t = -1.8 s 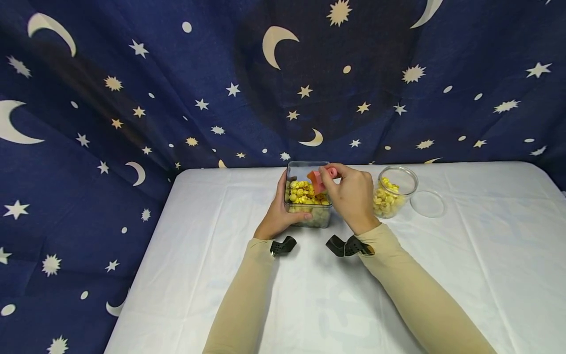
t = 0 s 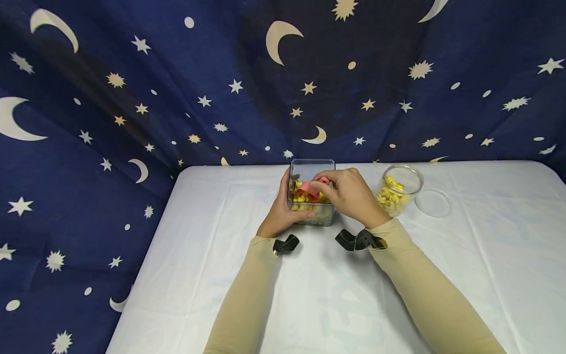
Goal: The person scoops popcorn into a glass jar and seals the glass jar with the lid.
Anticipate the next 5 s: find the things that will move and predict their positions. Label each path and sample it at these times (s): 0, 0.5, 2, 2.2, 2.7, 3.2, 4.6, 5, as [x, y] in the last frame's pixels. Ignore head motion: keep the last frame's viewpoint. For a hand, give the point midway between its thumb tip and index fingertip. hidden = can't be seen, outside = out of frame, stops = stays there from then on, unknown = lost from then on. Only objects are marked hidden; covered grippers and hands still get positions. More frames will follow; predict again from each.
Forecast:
pink plastic scoop: [310, 188] [311, 189] [317, 188] [316, 188] [318, 186] [318, 185] [321, 184] [324, 183]
right hand: [319, 185] [321, 183] [332, 178] [331, 177] [340, 177] [343, 174] [346, 170] [350, 171]

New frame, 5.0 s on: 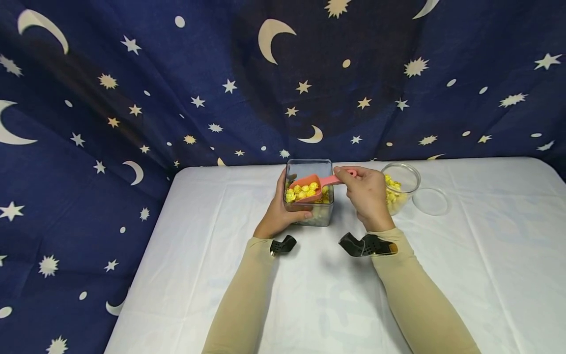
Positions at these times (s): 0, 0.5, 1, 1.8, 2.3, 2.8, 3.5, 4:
pink plastic scoop: [320, 183] [323, 179] [327, 175] [338, 173] [357, 171] [379, 170] [416, 168] [434, 169]
scoopful of yellow popcorn: [302, 192] [303, 185] [305, 180] [315, 176] [334, 174] [356, 173] [388, 169] [404, 169]
right hand: [346, 171] [351, 167] [356, 163] [371, 161] [393, 161] [418, 162] [454, 162] [474, 161]

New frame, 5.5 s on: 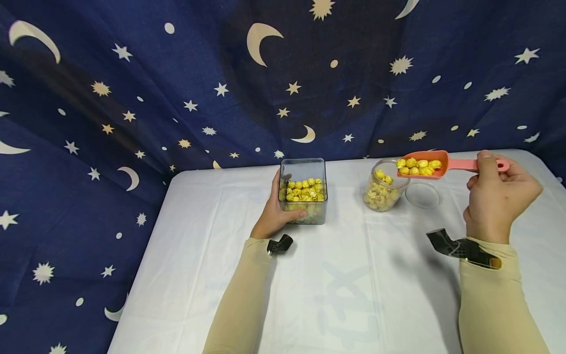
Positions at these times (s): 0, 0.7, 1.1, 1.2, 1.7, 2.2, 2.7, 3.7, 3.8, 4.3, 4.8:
pink plastic scoop: [445, 163] [447, 162] [437, 160] [434, 160] [420, 163] [404, 165] [374, 167] [327, 171] [324, 173] [310, 176] [308, 179]
right hand: [495, 154] [496, 148] [485, 148] [481, 148] [465, 151] [447, 153] [412, 153] [347, 155] [341, 156] [319, 164] [318, 167]

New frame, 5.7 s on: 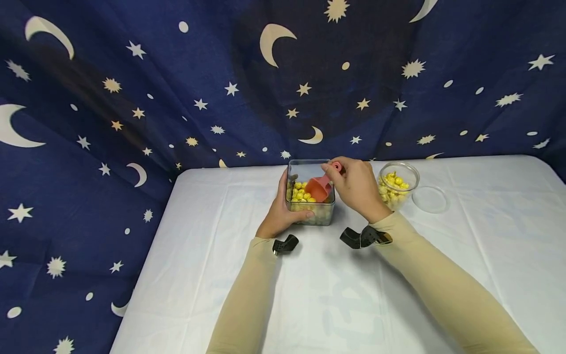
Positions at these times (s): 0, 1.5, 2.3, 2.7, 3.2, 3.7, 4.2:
pink plastic scoop: [321, 185] [307, 188] [309, 188] [312, 188] [314, 186] [316, 182] [318, 184]
right hand: [333, 168] [314, 178] [319, 182] [323, 177] [329, 174] [339, 167] [342, 167]

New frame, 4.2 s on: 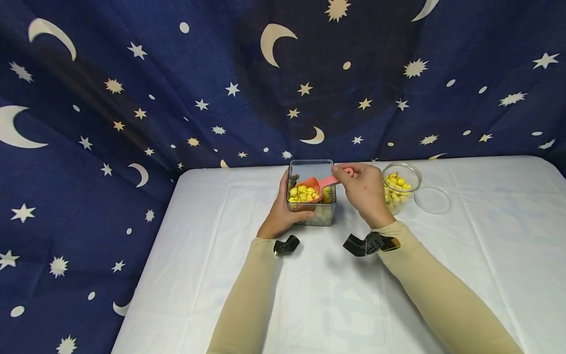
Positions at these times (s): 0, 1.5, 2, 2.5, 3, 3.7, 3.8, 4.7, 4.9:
pink plastic scoop: [319, 185] [321, 184] [328, 181] [333, 181] [334, 181] [335, 179] [336, 179] [350, 174] [357, 171]
scoopful of yellow popcorn: [302, 194] [303, 192] [307, 187] [312, 185] [311, 182] [313, 181] [314, 181] [327, 176] [334, 172]
right hand: [343, 167] [348, 170] [359, 169] [363, 172] [361, 174] [366, 172] [367, 171] [384, 168] [392, 163]

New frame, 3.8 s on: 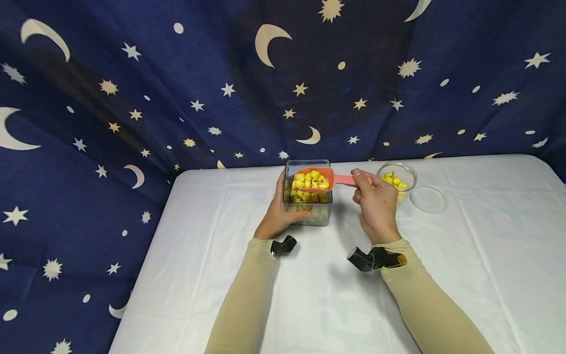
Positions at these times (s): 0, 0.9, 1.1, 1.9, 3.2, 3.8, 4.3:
pink plastic scoop: [332, 179] [345, 173] [353, 171] [385, 164] [431, 163] [439, 166] [441, 168]
scoopful of yellow popcorn: [310, 181] [323, 175] [330, 171] [359, 166] [403, 165] [412, 168] [412, 171]
right hand: [363, 171] [380, 168] [388, 163] [420, 155] [471, 152] [480, 154] [484, 155]

